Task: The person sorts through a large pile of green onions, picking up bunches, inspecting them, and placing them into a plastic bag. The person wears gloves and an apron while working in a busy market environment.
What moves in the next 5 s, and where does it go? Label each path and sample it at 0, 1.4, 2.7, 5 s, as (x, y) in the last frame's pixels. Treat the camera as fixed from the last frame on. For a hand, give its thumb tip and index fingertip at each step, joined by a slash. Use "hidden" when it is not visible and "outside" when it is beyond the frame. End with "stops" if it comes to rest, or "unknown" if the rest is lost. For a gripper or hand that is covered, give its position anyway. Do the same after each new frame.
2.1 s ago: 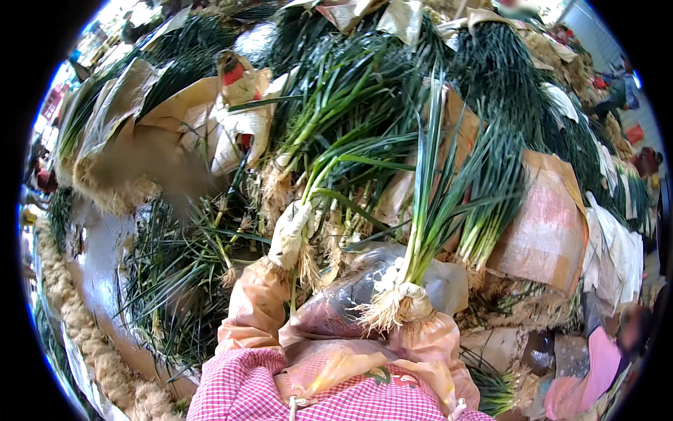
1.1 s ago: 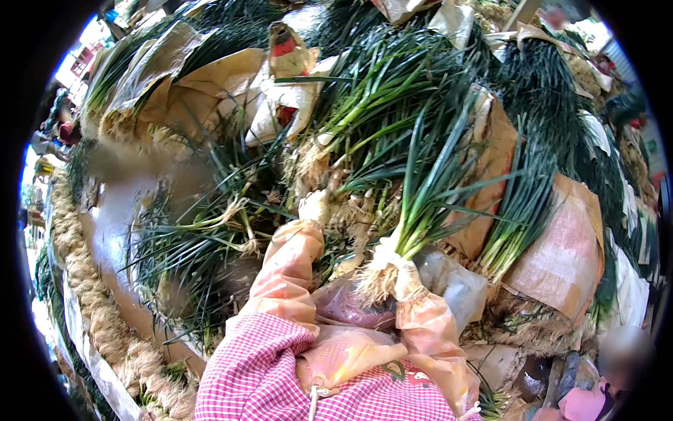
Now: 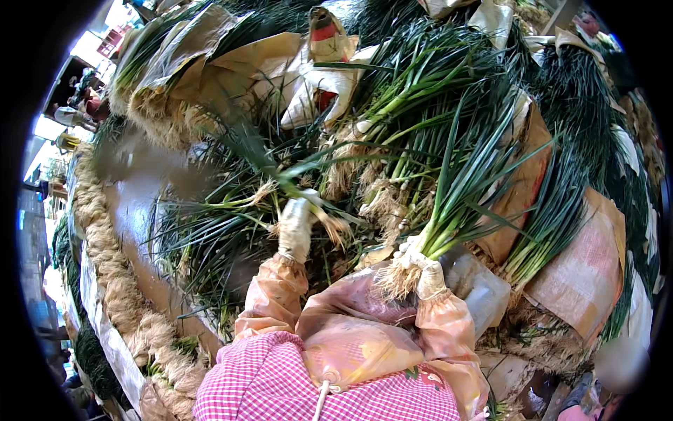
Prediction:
bunch of cleaned green onions: (440, 229) (468, 223) (483, 247) hidden
left hand: (301, 200)/(310, 194) (415, 190)/(412, 185) (482, 173)/(487, 168) (360, 190)/(346, 172)
right hand: (415, 254)/(411, 239) (446, 254)/(440, 230) (491, 297)/(498, 275) (398, 248)/(401, 233)

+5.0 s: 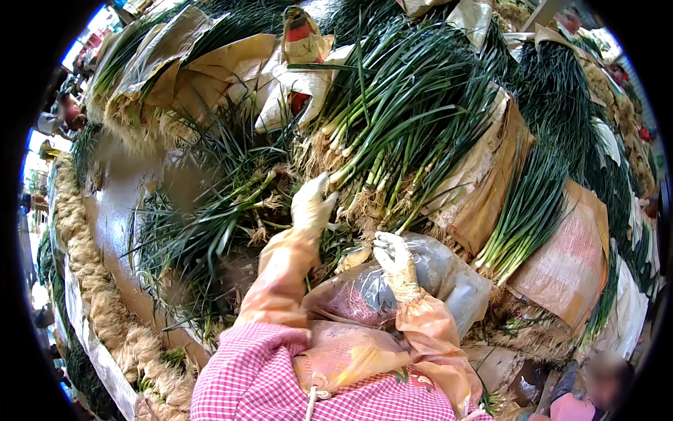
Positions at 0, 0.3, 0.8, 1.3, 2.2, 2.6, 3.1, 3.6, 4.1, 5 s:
single long green onion: (370, 142) (369, 133) (426, 206) (430, 220) (278, 177) (222, 161) (222, 161) hidden hidden hidden
small bunch of rooted green onions: hidden hidden hidden hidden (364, 108) (351, 104) (402, 133) (419, 145) (414, 151) (401, 149)
left hand: (336, 193)/(322, 175) (354, 188)/(361, 185) (388, 240)/(394, 246) (300, 243)/(285, 221) (316, 200)/(313, 191) (330, 140)/(318, 127) (376, 171)/(385, 179) (387, 194)/(396, 194) (385, 194)/(396, 199) (406, 190)/(395, 171)
right hand: (377, 250)/(380, 236) (381, 243)/(382, 233) (402, 230)/(391, 223) (419, 229)/(406, 223) (387, 236)/(387, 225) (384, 237)/(381, 227) (404, 229)/(404, 217) (411, 222)/(406, 213) (396, 228)/(413, 206) (384, 243)/(399, 213)

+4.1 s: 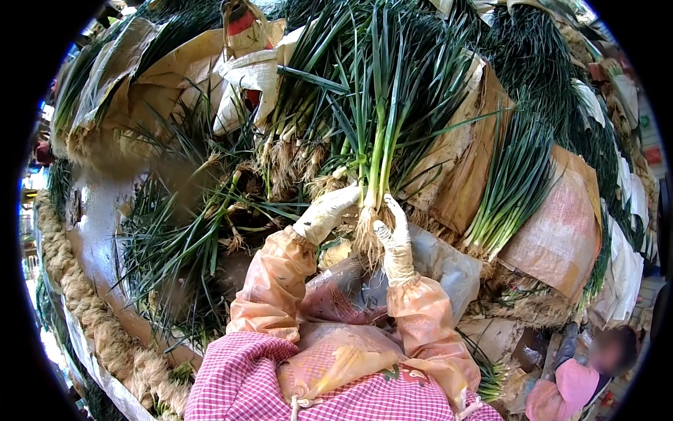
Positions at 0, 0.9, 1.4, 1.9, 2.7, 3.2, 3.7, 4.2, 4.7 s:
small bunch of rooted green onions: (381, 142) (365, 142) (178, 194) (156, 251) stops
handful of leafy green onions: hidden hidden (372, 140) (364, 133) (356, 113) (345, 145) (335, 154) (332, 159) (226, 178)
single thick green onion: hidden hidden hidden hidden hidden (360, 189) (357, 192) (351, 168) (370, 161)
left hand: (356, 188)/(370, 190) (379, 181)/(367, 159) (213, 203)/(215, 204) (363, 185)/(359, 163) (349, 159)/(336, 151) (352, 180)/(365, 187) (324, 183)/(350, 184) (355, 210)/(360, 201) (251, 227)/(256, 219)
right hand: (372, 223)/(390, 196) (362, 240)/(374, 207) (360, 245)/(367, 213) (382, 228)/(387, 204) (378, 228)/(377, 209) (395, 221)/(385, 206) (400, 236)/(383, 214) (376, 231)/(379, 218) (381, 220)/(373, 217)

